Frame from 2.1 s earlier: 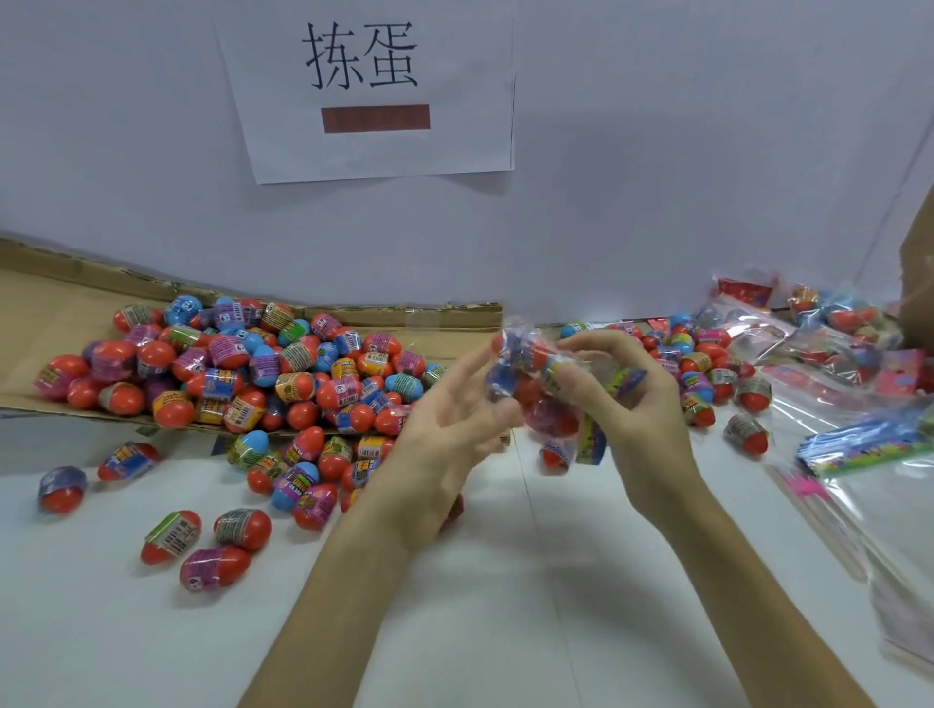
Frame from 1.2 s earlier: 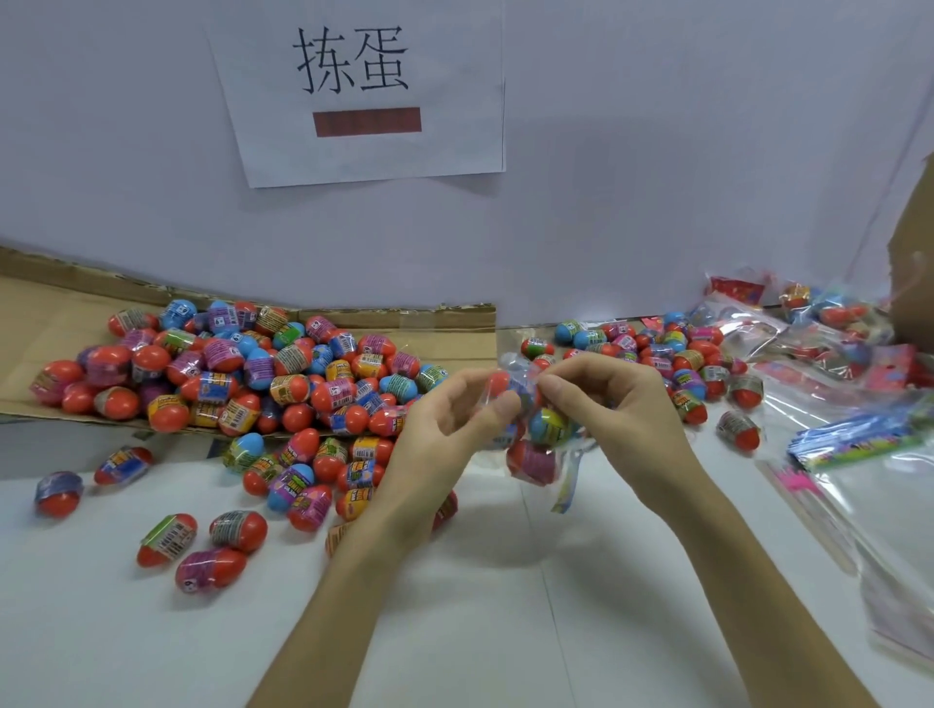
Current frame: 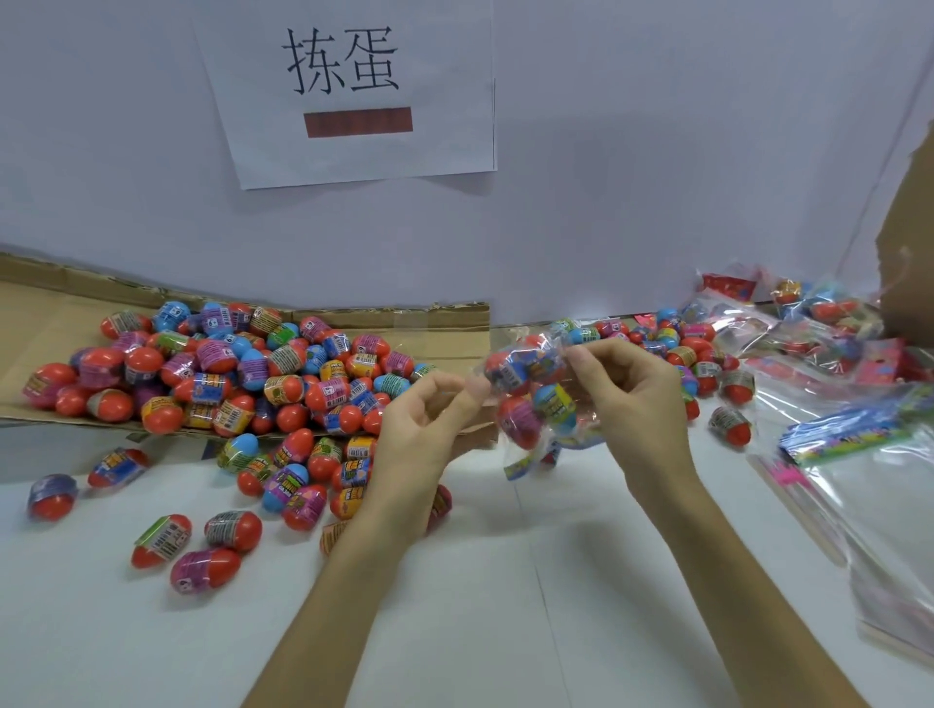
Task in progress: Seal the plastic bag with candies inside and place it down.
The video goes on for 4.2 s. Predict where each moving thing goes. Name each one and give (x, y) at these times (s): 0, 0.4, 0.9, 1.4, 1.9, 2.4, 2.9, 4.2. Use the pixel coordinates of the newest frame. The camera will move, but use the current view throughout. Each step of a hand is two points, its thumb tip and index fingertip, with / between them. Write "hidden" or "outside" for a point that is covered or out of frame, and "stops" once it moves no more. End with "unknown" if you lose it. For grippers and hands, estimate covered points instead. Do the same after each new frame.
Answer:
clear plastic bag filled with egg candies: (536, 401) (508, 413) (505, 424) (523, 443) (516, 449) (512, 432) (496, 412) (508, 432)
left hand: (484, 382)/(484, 387) (457, 386)/(470, 386) (466, 381)/(475, 379) (508, 407)/(512, 397) (494, 394)/(501, 398) (474, 392)/(483, 397) (448, 381)/(451, 389) (468, 374)/(517, 382)
right hand: (574, 346)/(562, 355) (545, 356)/(540, 381) (545, 367)/(544, 347) (526, 377)/(523, 383) (526, 374)/(520, 373) (546, 359)/(532, 345) (521, 374)/(520, 395) (543, 361)/(518, 398)

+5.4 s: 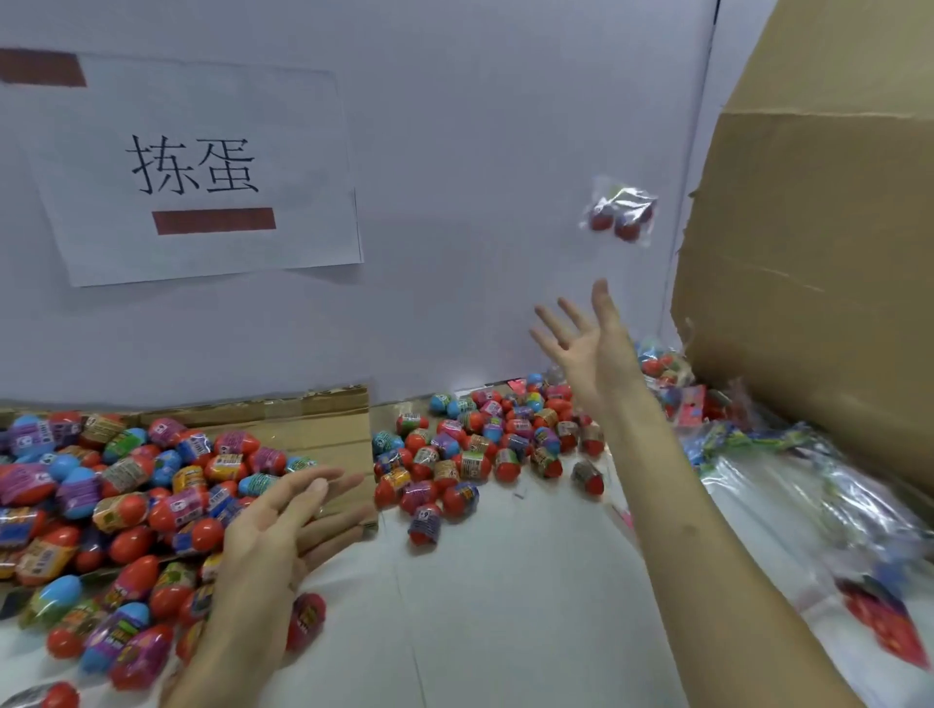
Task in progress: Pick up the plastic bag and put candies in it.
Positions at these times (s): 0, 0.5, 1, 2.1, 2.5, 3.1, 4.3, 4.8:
clear plastic bag with colorful header: hidden hidden hidden (671, 494) (405, 481) (330, 456) (344, 464) (356, 466)
left hand: (317, 487)/(339, 473) (317, 485)/(339, 475) (335, 501)/(348, 498) (375, 517)/(392, 518) (378, 509)/(400, 466) (325, 484)/(340, 467) (390, 517)/(382, 530) (379, 519)/(373, 532)
right hand: (590, 283)/(581, 286) (471, 450)/(465, 438) (530, 437)/(523, 418) (602, 511)/(621, 521) (434, 458)/(437, 459) (387, 474)/(381, 463) (378, 497)/(386, 507) (409, 483)/(418, 473)

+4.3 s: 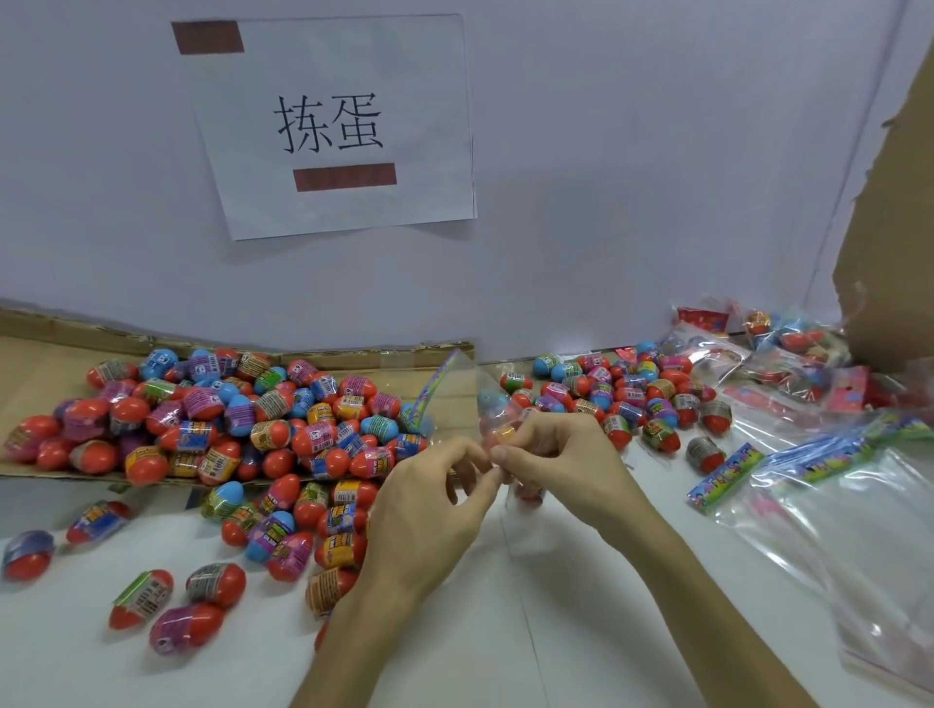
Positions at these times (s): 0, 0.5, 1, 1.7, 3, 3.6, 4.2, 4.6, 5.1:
clear plastic bag with colorful header: (460, 412) (470, 414) (489, 429) (427, 446) (377, 429) (428, 436) (467, 443) (484, 444) (465, 446)
red egg candy with blue-purple label: (528, 493) (528, 493) hidden hidden (468, 460) (449, 439) (483, 419) (493, 429) (459, 421)
left hand: (502, 467)/(494, 479) (494, 466)/(488, 478) (518, 482)/(514, 494) (453, 413)/(494, 405) (370, 402)/(390, 369) (464, 429)/(494, 423) (484, 429)/(520, 417) (470, 429)/(517, 420) (444, 424)/(495, 421)
right hand: (490, 447)/(497, 458) (519, 438)/(529, 428) (520, 441)/(519, 419) (459, 458)/(463, 442) (479, 463)/(464, 438) (479, 437)/(506, 389) (482, 445)/(483, 400) (481, 448)/(488, 403) (489, 443)/(497, 401)

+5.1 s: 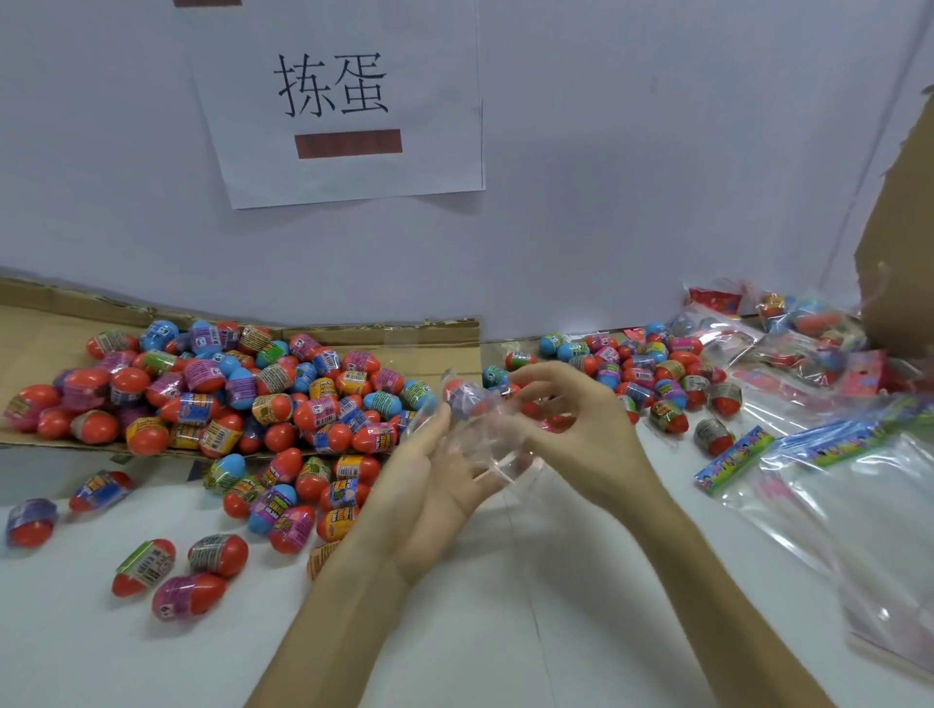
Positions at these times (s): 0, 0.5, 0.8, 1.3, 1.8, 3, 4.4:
clear plastic bag with colorful header: (470, 423) (435, 414) (420, 405) (431, 414) (419, 413) (410, 411) (439, 423)
red egg candy with blue-purple label: (464, 397) (411, 386) (396, 384) (413, 388) (409, 391) (404, 388) (426, 401)
red egg candy with magenta label: hidden (539, 433) (542, 383) (453, 424) (423, 429) (392, 418) (417, 429)
red egg candy with blue label: hidden hidden (582, 444) (582, 444) (582, 444) (562, 405) (468, 422)
left hand: (448, 401)/(501, 398) (393, 390)/(439, 382) (373, 390)/(440, 376) (400, 389)/(463, 390) (395, 386)/(466, 388) (388, 384)/(403, 376) (427, 390)/(469, 400)
right hand: (494, 420)/(504, 377) (525, 440)/(511, 419) (547, 398)/(534, 360) (470, 438)/(482, 398) (494, 440)/(484, 421) (563, 411)/(554, 386) (553, 417)/(552, 400)

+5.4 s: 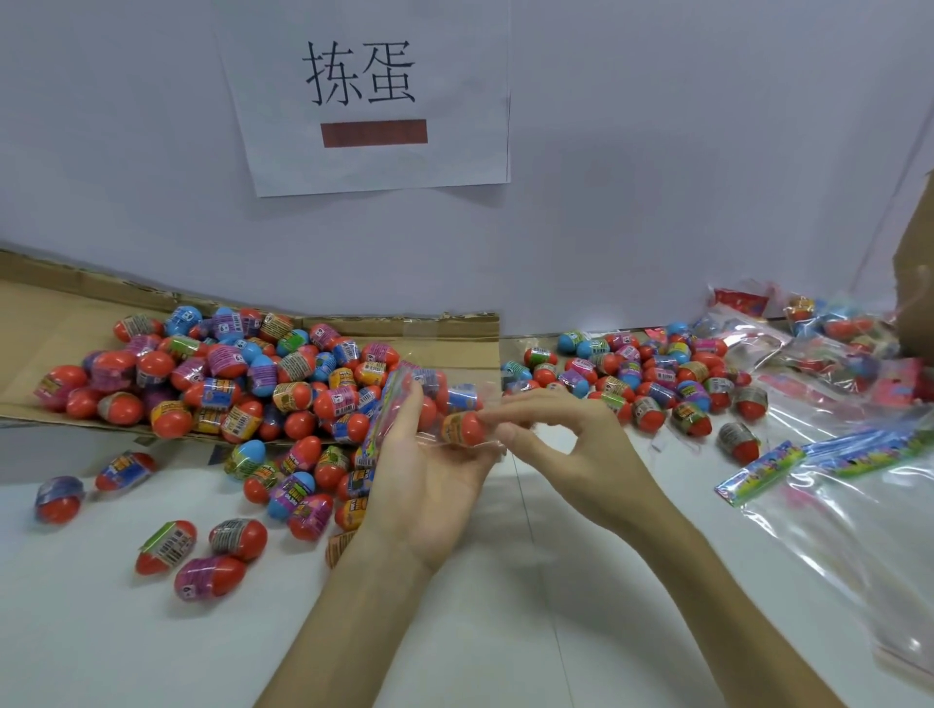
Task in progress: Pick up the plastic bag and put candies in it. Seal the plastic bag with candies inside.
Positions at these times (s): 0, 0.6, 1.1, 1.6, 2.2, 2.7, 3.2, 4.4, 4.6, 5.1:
clear plastic bag with colorful header: (435, 413) (438, 411) (426, 401) (492, 387) (528, 409) (520, 419) (505, 418) (508, 420) (510, 420) (507, 455)
red egg candy with blue-purple label: (426, 382) (423, 377) (400, 375) (491, 360) (498, 415) (503, 459) (487, 454) (486, 452) (493, 454) (491, 482)
red egg candy with magenta label: (423, 413) (420, 413) (396, 408) (496, 398) (545, 442) (543, 447) (527, 442) (529, 445) (535, 441) (535, 468)
red egg candy with blue label: (461, 399) (464, 397) (442, 384) (471, 385) (510, 388) (487, 406) (468, 406) (474, 414) (481, 414) (474, 437)
red egg candy with orange label: (464, 428) (453, 433) (435, 422) (535, 394) (552, 382) (534, 402) (516, 402) (514, 403) (521, 399) (517, 420)
left hand: (422, 376)/(479, 390) (409, 374)/(475, 376) (374, 383)/(435, 367) (481, 384)/(535, 377) (532, 423)/(533, 396) (523, 403)/(518, 383) (501, 395)/(495, 387) (460, 375)/(492, 360) (465, 375)/(495, 360) (442, 372)/(474, 363)
right hand: (498, 426)/(482, 411) (472, 447)/(473, 426) (496, 404)/(544, 409) (527, 381)/(520, 383) (534, 413)/(550, 383) (540, 380)/(554, 389) (525, 376)/(526, 366) (536, 384)/(542, 386) (543, 376)/(542, 383) (539, 386)/(534, 401)

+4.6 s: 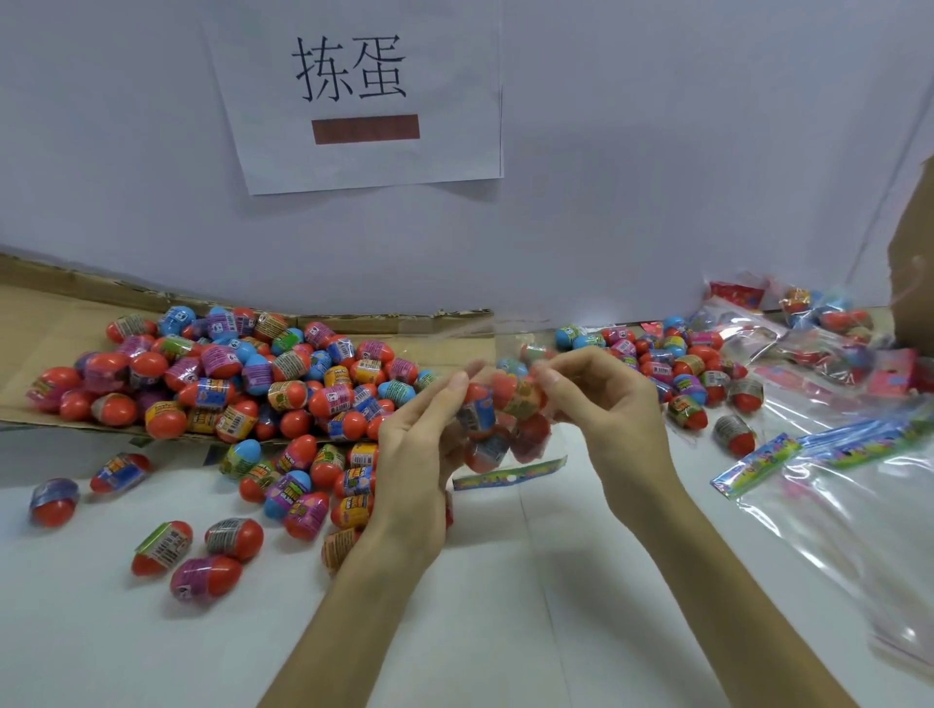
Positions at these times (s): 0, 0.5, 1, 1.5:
clear plastic bag with colorful header: (505, 416) (502, 451) (502, 475) (517, 484)
red egg candy with blue-purple label: (487, 450) (486, 478) (489, 506) (498, 517)
red egg candy with magenta label: (530, 436) (530, 463) (524, 504) (530, 510)
red egg candy with blue label: (476, 410) (469, 433) (496, 460) (508, 472)
red egg candy with orange label: (515, 394) (512, 415) hidden hidden
left hand: (458, 371)/(489, 356) (436, 368)/(467, 359) (488, 394)/(509, 380) (494, 414)/(519, 394)
right hand: (537, 371)/(536, 378) (534, 381)/(528, 397) (503, 395)/(503, 382) (502, 398)/(500, 384)

